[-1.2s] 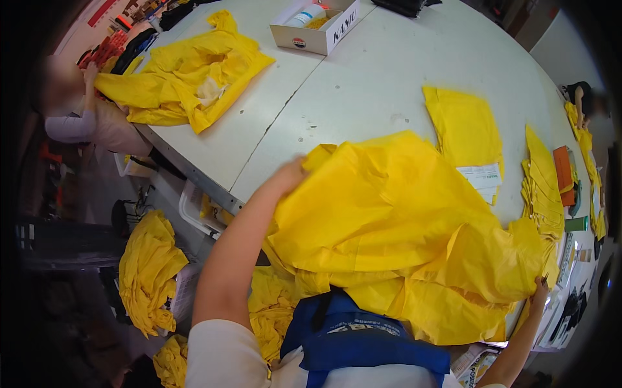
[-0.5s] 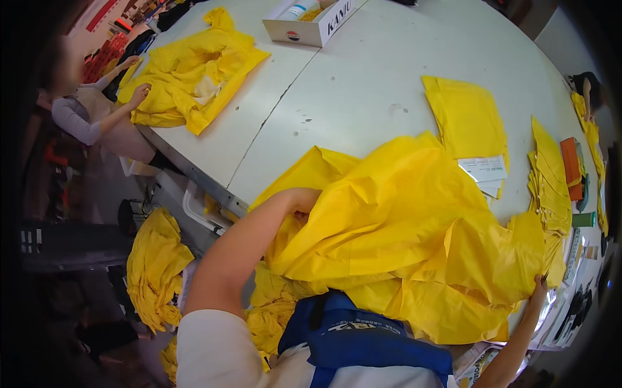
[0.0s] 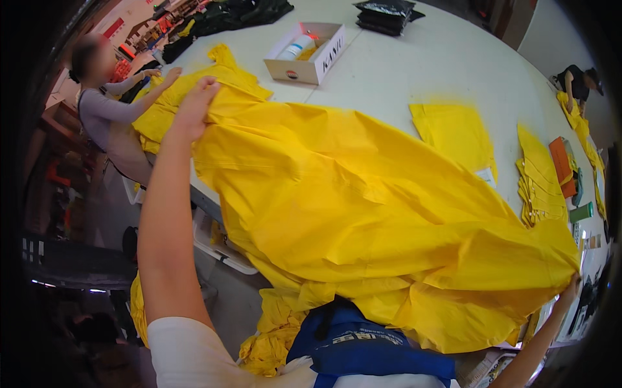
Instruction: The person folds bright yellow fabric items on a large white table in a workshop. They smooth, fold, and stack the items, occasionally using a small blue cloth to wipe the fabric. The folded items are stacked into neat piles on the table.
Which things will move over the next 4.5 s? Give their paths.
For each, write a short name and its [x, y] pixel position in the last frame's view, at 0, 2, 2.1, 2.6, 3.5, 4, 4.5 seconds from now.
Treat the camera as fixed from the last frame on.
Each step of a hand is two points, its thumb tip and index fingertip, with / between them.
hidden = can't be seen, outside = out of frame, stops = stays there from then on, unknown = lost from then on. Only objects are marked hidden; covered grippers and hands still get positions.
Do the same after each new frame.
large yellow long-sleeved garment: [379, 218] outside [512, 71] [444, 214] [445, 226] [441, 217] [460, 216]
left hand: [216, 82]/[225, 83] [98, 3]/outside [132, 20]/[147, 10] [237, 158]/[236, 153] [426, 342]/[442, 334] [419, 331]/[424, 321] [454, 324]/[451, 310]

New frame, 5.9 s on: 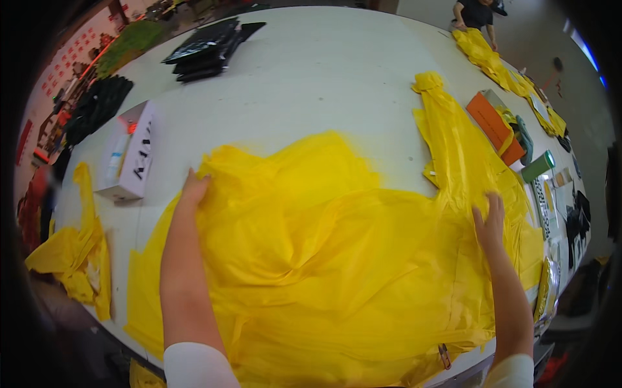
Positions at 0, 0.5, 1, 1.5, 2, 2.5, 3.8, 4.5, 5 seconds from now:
large yellow long-sleeved garment: [335, 267] [309, 271] [312, 294] [298, 263] [298, 263] [297, 264] [357, 293] [338, 287] [347, 275]
small thread snips: [444, 356] [444, 356] [444, 356] [444, 356] [444, 356] [444, 356] [444, 356] [453, 348] [525, 300]
left hand: [212, 177]/[196, 168] [94, 196]/[96, 188] unknown
right hand: [479, 211]/[490, 197] [524, 157]/[525, 153] [566, 178]/[561, 173] [490, 240]/[504, 218] [364, 361]/[362, 345] [344, 351]/[322, 339] outside [439, 353]/[453, 337] [518, 303]/[519, 298]

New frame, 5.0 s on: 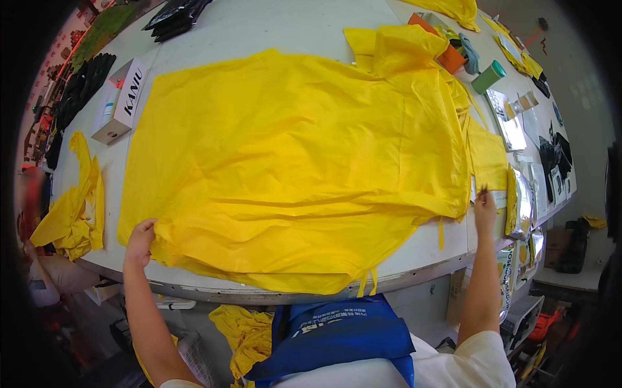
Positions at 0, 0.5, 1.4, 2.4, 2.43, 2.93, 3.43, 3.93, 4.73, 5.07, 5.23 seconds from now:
large yellow long-sleeved garment: [296, 170] [294, 172] [272, 173] [253, 173] [251, 173] [245, 177] [236, 191] [280, 173] [332, 169] [310, 166] [298, 174]
small thread snips: [484, 192] [469, 205] hidden hidden hidden hidden hidden hidden hidden hidden hidden
left hand: [159, 226]/[164, 221] [327, 276]/[332, 277] [202, 262]/[198, 258] [191, 224]/[185, 203] [193, 224]/[186, 200] [154, 249]/[151, 250] [125, 252]/[121, 246] [257, 227]/[257, 202] [261, 225]/[261, 201] [265, 226]/[265, 203] [270, 228]/[270, 204]
right hand: [478, 199]/[479, 194] [437, 210]/[440, 200] [333, 276]/[343, 239] [365, 238]/[380, 216] [369, 231]/[385, 210] [385, 290]/[379, 279] [428, 249]/[431, 248] [397, 174]/[403, 163] [463, 223]/[460, 222] [451, 225]/[449, 226] [458, 218]/[458, 219]

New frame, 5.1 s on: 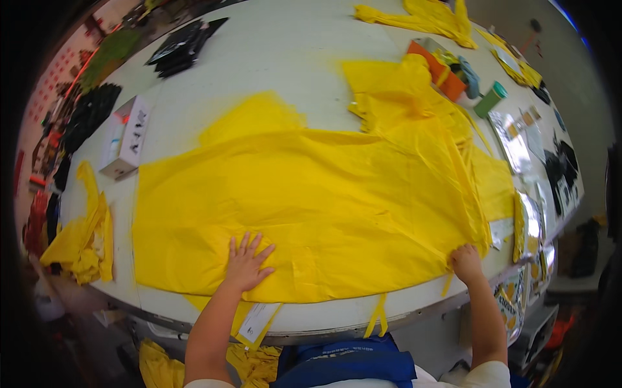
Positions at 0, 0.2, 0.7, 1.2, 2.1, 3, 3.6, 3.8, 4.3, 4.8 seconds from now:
large yellow long-sleeved garment: [316, 213] [304, 220] [297, 222] [302, 207] [305, 225] [295, 232] [272, 233] [276, 237] [325, 236] [362, 237]
left hand: [273, 271]/[272, 248] [277, 273]/[277, 250] [285, 283]/[283, 257] [387, 180]/[386, 159] [311, 169]/[302, 155] [227, 220]/[220, 216] [293, 283]/[266, 251] [299, 294]/[290, 268] [327, 286]/[320, 277] [350, 277]/[348, 274]
right hand: [458, 261]/[456, 262] [465, 253]/[465, 253] [398, 237]/[400, 215] [429, 64]/[422, 65] [450, 206]/[446, 199] [395, 213]/[395, 202] [308, 278]/[308, 246] [321, 283]/[317, 260] [359, 280]/[351, 265] [473, 255]/[476, 248]

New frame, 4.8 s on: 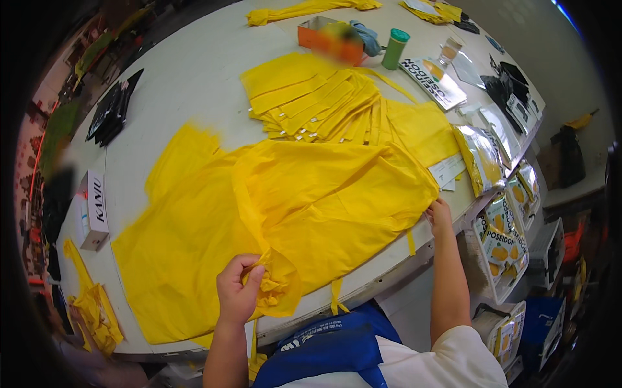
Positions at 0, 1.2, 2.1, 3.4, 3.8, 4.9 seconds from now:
large yellow long-sleeved garment: [277, 228] [273, 229] [219, 250] [215, 252] [215, 251] [206, 261]
small thread snips: hidden [423, 206] [289, 278] [303, 314] [290, 280] [309, 293]
left hand: [261, 267]/[260, 264] [267, 269]/[263, 258] [265, 285]/[255, 274] [275, 298]/[268, 285] [275, 301]/[268, 283] [272, 317]/[270, 319]
right hand: [426, 204]/[429, 196] [424, 218]/[424, 212] [302, 284]/[286, 267] [287, 308]/[283, 307] [299, 283]/[292, 270] [307, 305]/[303, 286]

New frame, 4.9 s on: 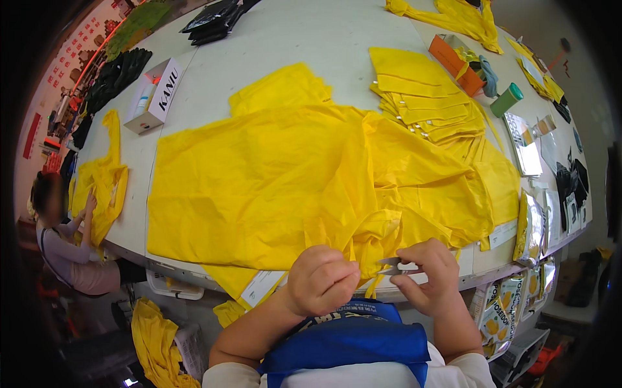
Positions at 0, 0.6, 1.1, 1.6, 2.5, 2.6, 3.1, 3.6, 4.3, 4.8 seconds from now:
large yellow long-sleeved garment: [316, 189] [319, 188] [305, 192] [303, 202] [305, 219] [305, 220] [311, 220] stops
small thread snips: [398, 266] [398, 239] [432, 140] [468, 162] stops
left hand: [353, 274]/[357, 275] [349, 266]/[347, 246] [217, 168]/[221, 158] [215, 138]/[224, 137] [230, 144]/[225, 143] [224, 146]/[219, 141] [220, 154]/[209, 140] [250, 159]/[238, 137] [256, 178]/[243, 149] [260, 175]/[241, 153]
right hand: [394, 275]/[404, 256] [378, 252]/[386, 238] [434, 147]/[438, 139] [366, 125]/[371, 121] [294, 181]/[287, 156] [316, 183]/[311, 160] [317, 175]/[313, 151] [318, 174]/[316, 148] [309, 176]/[308, 152] [481, 82]/[486, 81]

